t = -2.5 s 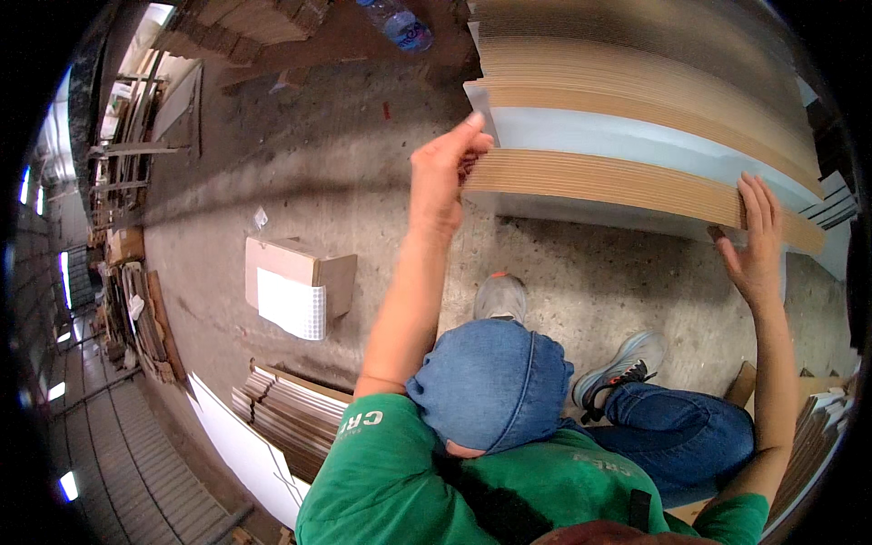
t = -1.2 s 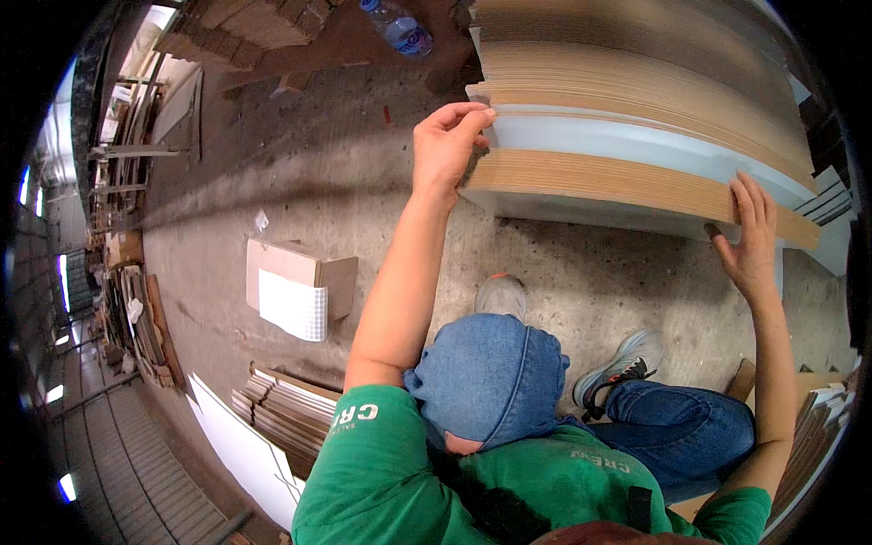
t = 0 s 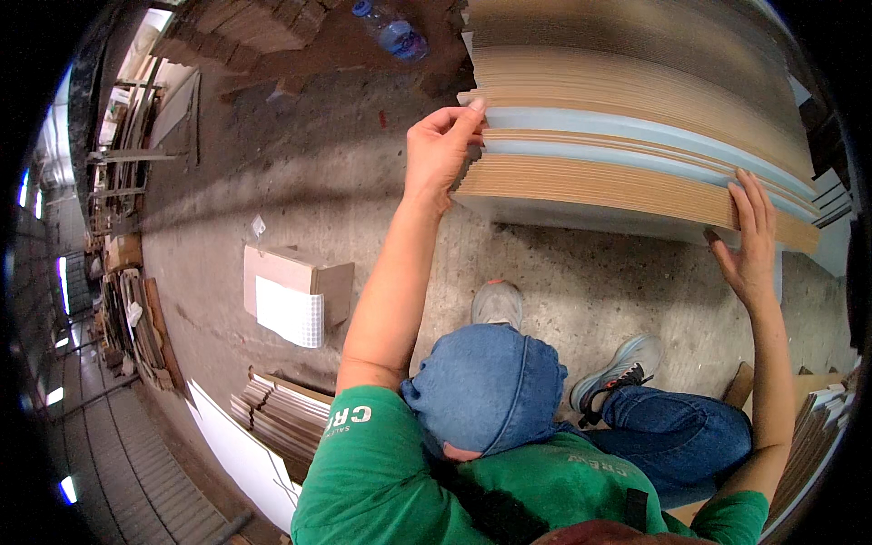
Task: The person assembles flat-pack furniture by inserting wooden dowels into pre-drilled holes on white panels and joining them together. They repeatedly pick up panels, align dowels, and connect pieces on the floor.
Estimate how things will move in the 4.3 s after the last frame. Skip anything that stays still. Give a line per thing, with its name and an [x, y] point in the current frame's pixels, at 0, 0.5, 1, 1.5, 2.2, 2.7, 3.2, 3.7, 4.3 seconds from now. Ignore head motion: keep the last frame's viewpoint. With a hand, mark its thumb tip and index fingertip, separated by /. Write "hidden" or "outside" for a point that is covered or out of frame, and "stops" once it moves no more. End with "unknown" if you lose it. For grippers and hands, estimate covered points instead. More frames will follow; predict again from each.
stack of white panels: [629, 191] [630, 190] [634, 197] [640, 201] [615, 206] stops
left hand: [481, 103]/[485, 116] [489, 103]/[488, 112] [485, 120]/[482, 114] [476, 146]/[483, 146] [447, 213]/[458, 205] [449, 213]/[457, 203] [453, 212]/[458, 201] [458, 213]/[460, 204] [463, 212]/[461, 200]

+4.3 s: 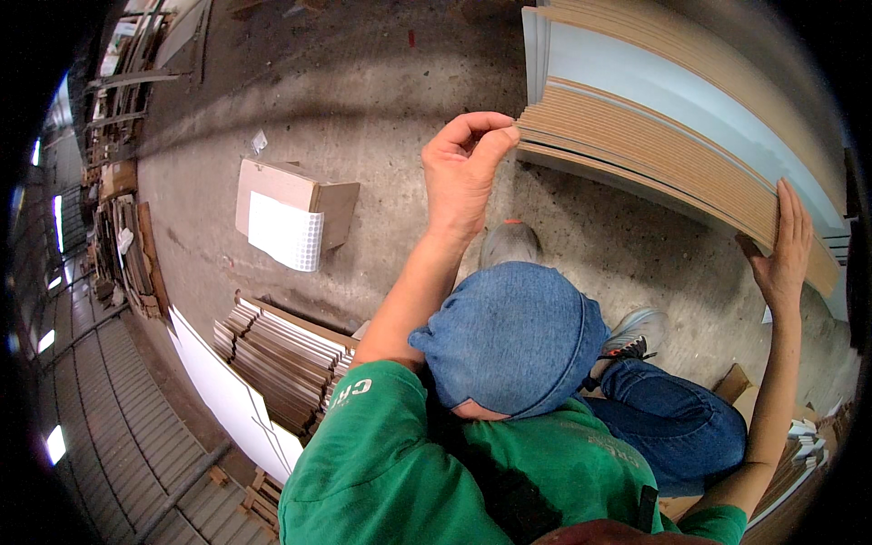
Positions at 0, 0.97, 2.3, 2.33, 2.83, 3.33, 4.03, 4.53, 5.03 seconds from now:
left hand: [508, 133]/[507, 121] [508, 130]/[508, 117] [514, 116]/[518, 108] [515, 114]/[519, 107] [526, 104]/[524, 104] [528, 106]/[533, 100] [535, 107]/[538, 101] [538, 105]/[537, 102] [530, 102]/[530, 92]

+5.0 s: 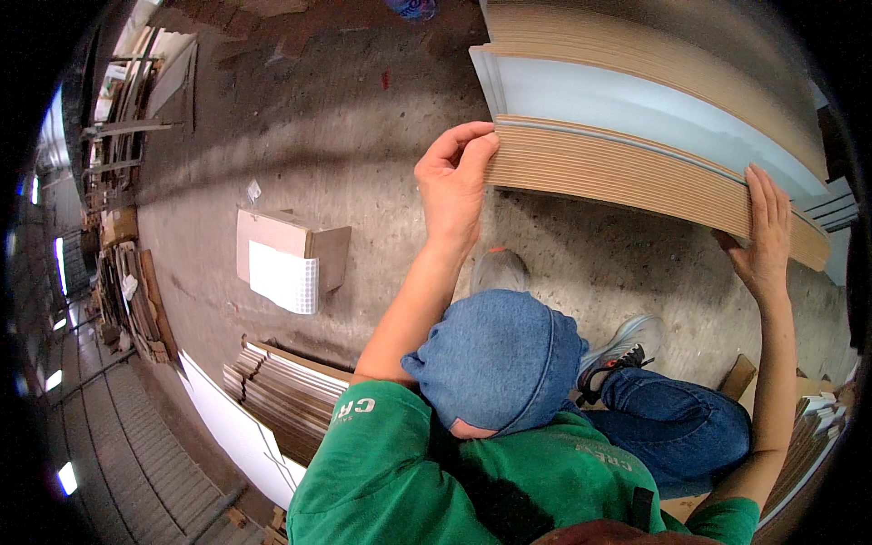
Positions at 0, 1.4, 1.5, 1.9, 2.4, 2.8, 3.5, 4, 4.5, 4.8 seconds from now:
stack of white panels: [643, 174] [688, 174] [684, 174] [676, 228] [680, 198] [677, 178] [771, 395] hidden [739, 533] [752, 495]
left hand: [490, 138]/[491, 128] [459, 182]/[454, 162] [454, 177]/[451, 163] [477, 173]/[474, 150] [417, 167]/[411, 153] [407, 167]/[390, 158] outside unknown
right hand: [736, 233]/[748, 171] [809, 230]/[798, 214] [797, 225]/[790, 213] [777, 236]/[775, 219] [791, 225]/[785, 208] [798, 226]/[788, 210] [792, 423]/[784, 410] unknown

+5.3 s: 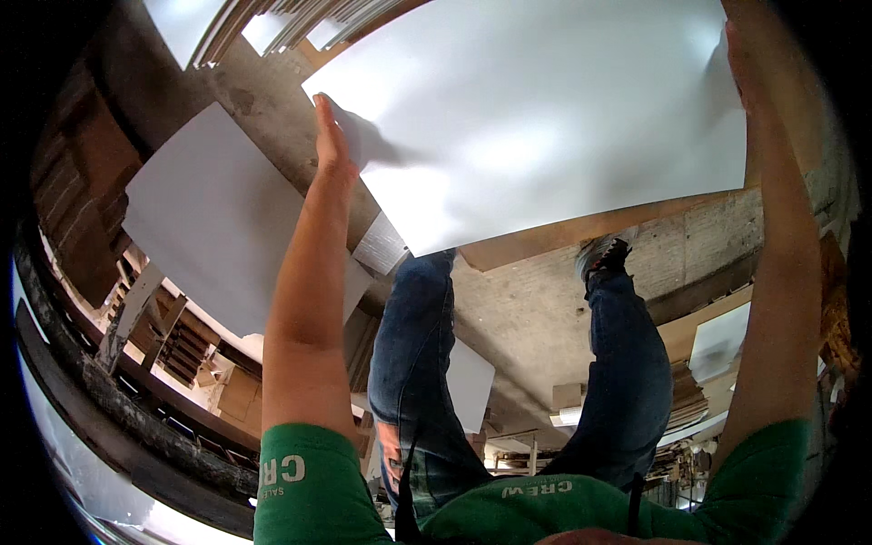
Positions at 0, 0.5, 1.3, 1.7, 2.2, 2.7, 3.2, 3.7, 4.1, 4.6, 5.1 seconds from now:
stack of white panels: [531, 109] [538, 88] [524, 79] [529, 76] [543, 64] [533, 80] [535, 85] [537, 71] [563, 67] stops
left hand: [316, 97]/[333, 114] [357, 104]/[372, 120] [357, 96]/[370, 114] [356, 109]/[370, 120] [367, 116]/[374, 133] [370, 114]/[382, 134] [352, 128]/[370, 140] [348, 131]/[361, 149] [409, 331]/[401, 313] [475, 476]/[470, 452] [475, 476]/[477, 453]
right hand: [729, 28]/[741, 21] [722, 30]/[737, 23] [662, 119]/[640, 118] [665, 124]/[672, 121] [726, 49]/[742, 51] [721, 51]/[734, 49] [716, 55]/[727, 55] [718, 52]/[727, 78] [656, 298]/[665, 284] [646, 408]/[643, 400] [598, 436]/[593, 437]

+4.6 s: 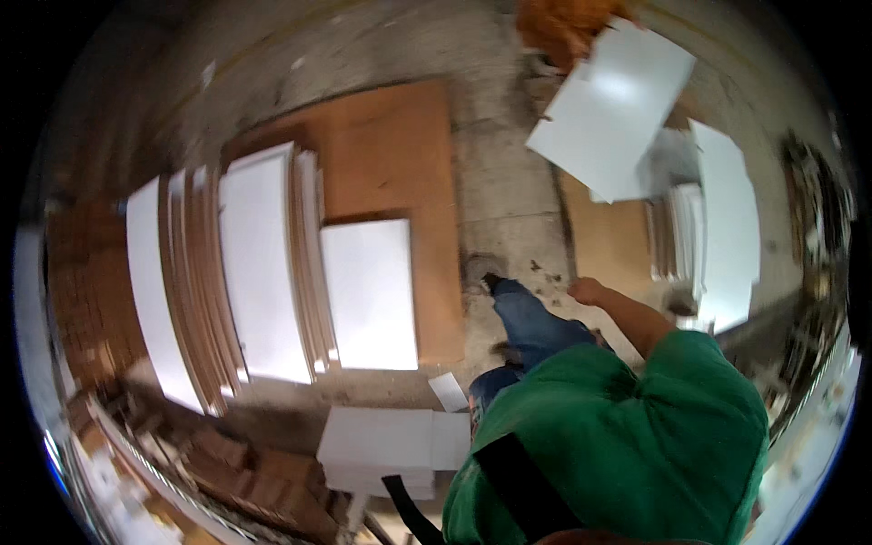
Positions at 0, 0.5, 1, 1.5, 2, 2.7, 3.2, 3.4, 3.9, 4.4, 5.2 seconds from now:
single white panel: hidden hidden hidden hidden hidden hidden hidden hidden hidden [380, 290] [424, 148]
left hand: [489, 424]/[476, 415] [499, 426]/[489, 415] [539, 439]/[530, 431] [534, 421]/[521, 416] [543, 437]/[538, 432] [530, 428]/[525, 426] [521, 411]/[522, 413] [523, 395]/[520, 396] [503, 332]/[491, 329] [519, 288]/[510, 295] [531, 253]/[523, 264]
right hand: [567, 298]/[572, 295] [598, 338]/[607, 341] [609, 324]/[614, 325] [580, 273]/[587, 273] [591, 313]/[594, 307] [597, 321]/[600, 313] [585, 266]/[588, 263] [530, 264]/[533, 262] [459, 255]/[461, 236] [389, 233]/[384, 208] [420, 56]/[429, 47]

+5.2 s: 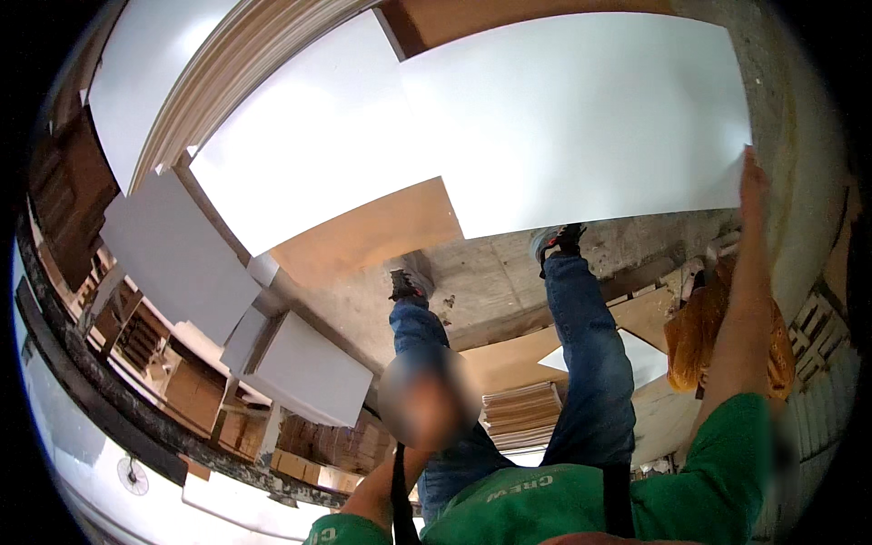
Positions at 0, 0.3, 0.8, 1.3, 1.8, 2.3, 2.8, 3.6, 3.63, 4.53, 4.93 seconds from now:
single white panel: [579, 120] [603, 96] [567, 93] [537, 73] [537, 80] [571, 105] [586, 177] [560, 121] stops
left hand: [462, 394]/[445, 380] [485, 392]/[463, 381] stops
right hand: [740, 155]/[749, 168] [756, 138]/[756, 141] [726, 129]/[728, 126] [654, 108]/[669, 98] [687, 88]/[712, 87] [694, 168]/[705, 171] [672, 282]/[662, 284] [554, 209]/[550, 215] [552, 209]/[550, 215] [560, 211]/[560, 215] [560, 212]/[563, 216]

